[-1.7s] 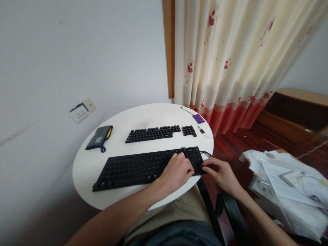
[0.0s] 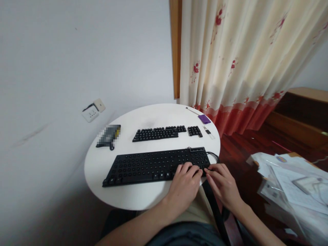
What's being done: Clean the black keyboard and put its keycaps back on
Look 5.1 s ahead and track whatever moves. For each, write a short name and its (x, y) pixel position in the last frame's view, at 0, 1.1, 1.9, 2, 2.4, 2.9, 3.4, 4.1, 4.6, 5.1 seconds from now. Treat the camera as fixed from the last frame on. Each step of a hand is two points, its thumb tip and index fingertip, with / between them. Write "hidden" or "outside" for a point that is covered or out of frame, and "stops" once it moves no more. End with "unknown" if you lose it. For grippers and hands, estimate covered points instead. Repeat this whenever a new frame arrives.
long black keycap: (200, 135) (200, 135) (199, 133) (199, 133) (205, 137) (208, 142) (210, 159) (208, 166) stops
left hand: (201, 179)/(204, 173) (196, 181)/(202, 172) (194, 180)/(198, 169) (194, 180)/(198, 169) (194, 180)/(198, 170) (195, 180)/(200, 170) (201, 185)/(204, 171) stops
right hand: (209, 176)/(204, 173) (209, 175)/(205, 173) (201, 134)/(202, 133) (201, 134)/(202, 134) (206, 138)/(204, 136) (207, 144)/(207, 145) (213, 162)/(210, 158) (210, 170)/(208, 166) stops

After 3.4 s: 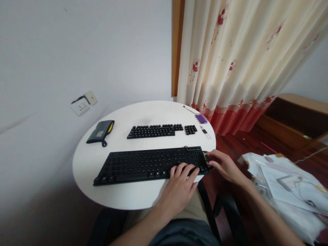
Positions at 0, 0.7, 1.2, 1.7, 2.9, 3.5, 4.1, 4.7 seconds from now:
black keyboard: (154, 165) (154, 165) (154, 165) (154, 165) (154, 165) (159, 165) (163, 163) (162, 162)
long black keycap: (207, 159) (206, 165) stops
left hand: (197, 184)/(201, 170) (197, 184)/(201, 171) (197, 183)/(201, 171) (197, 183)/(201, 171) (195, 182)/(199, 171) (127, 166)/(130, 159) (112, 169)/(115, 162) (111, 172)/(116, 163)
right hand: (209, 162)/(206, 157) (206, 169)/(204, 165) (206, 170)/(202, 165) (206, 169)/(203, 163) (206, 176)/(202, 170) (202, 183)/(200, 171) (199, 178)/(202, 163) (201, 174)/(203, 160)

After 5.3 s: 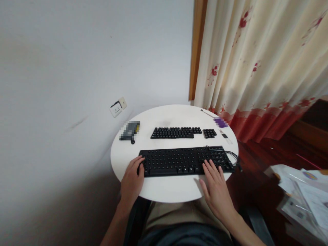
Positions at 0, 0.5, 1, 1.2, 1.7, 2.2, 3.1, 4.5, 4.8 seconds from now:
wide black keycap: (154, 137) (154, 137) (154, 137) (154, 137) (154, 137) (153, 138) (148, 141) (136, 165) (136, 167)
small black keycap: hidden hidden hidden hidden (159, 137) (159, 138) (153, 142) stops
left hand: (141, 164)/(145, 158) (144, 163)/(145, 158) (146, 165)/(145, 158) (141, 159)/(142, 154) (152, 136)/(152, 134) (154, 139)/(156, 138) (148, 142)/(149, 141) (135, 165)/(137, 163) (136, 168)/(139, 168)
right hand: (202, 180)/(202, 164) (208, 178)/(207, 162) (214, 175)/(218, 161) (213, 172)/(215, 158) (168, 145)/(166, 141) (158, 139)/(160, 139) (154, 143)/(153, 145) (153, 146)/(151, 145) (151, 146)/(149, 145)

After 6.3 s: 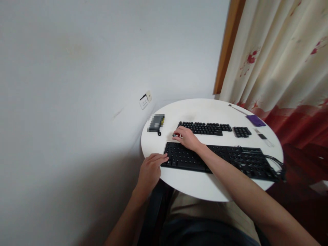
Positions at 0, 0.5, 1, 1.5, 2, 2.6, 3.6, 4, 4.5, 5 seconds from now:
small black keycap: (176, 136) (173, 136) (170, 141) (169, 143) (168, 143) (174, 152) (172, 158) stops
left hand: (158, 163)/(170, 160) (160, 159)/(167, 154) (169, 143)/(167, 140) (168, 146)/(167, 143) (161, 145)/(165, 146) (159, 163)/(167, 157) (160, 164)/(168, 159) (160, 164)/(168, 159) (160, 164)/(168, 159) (166, 160)/(169, 156)
right hand: (172, 138)/(173, 137) (174, 138)/(171, 134) (172, 145)/(166, 141) (170, 144)/(169, 144) (171, 143)/(169, 143) (175, 153)/(173, 153) (173, 160)/(171, 158) (174, 159)/(170, 160) (177, 158)/(173, 157) (175, 159)/(171, 158)

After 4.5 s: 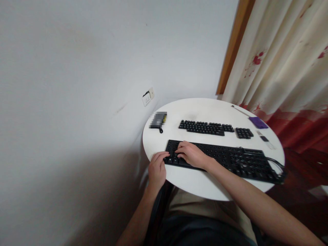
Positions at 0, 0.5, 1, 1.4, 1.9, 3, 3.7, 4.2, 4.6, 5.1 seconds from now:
left hand: (161, 161)/(170, 156) (167, 157)/(171, 153) (173, 155)/(174, 156) (172, 155)/(174, 155) (169, 157)/(172, 152) (168, 159)/(175, 160) (165, 160)/(172, 159) (153, 143)/(157, 140) (180, 119)/(182, 118) (181, 125)/(183, 125)
right hand: (178, 156)/(174, 155) (177, 156)/(172, 155) (177, 155)/(174, 156) (175, 156)/(175, 156) (176, 157)/(175, 155) (183, 154)/(176, 160) (184, 152)/(175, 157) (201, 133)/(194, 135) (206, 131)/(199, 132) (204, 129)/(197, 129)

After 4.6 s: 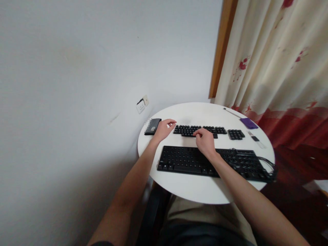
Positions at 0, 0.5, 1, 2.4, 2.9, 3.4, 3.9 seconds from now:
small black keycap: (182, 135) (182, 135) (182, 135) (180, 136) (173, 160) stops
small black keycap: (186, 135) (186, 135) (186, 135) (185, 140) (183, 153) stops
left hand: (174, 125)/(176, 124) (176, 131)/(177, 130) (175, 132)/(176, 132) (180, 137)/(181, 136) (172, 161)/(174, 159) (174, 162)/(176, 163) (173, 160)/(176, 162)
right hand: (199, 135)/(193, 137) (197, 134)/(191, 134) (191, 124)/(188, 125) (186, 141)/(185, 140) (184, 156)/(182, 156) stops

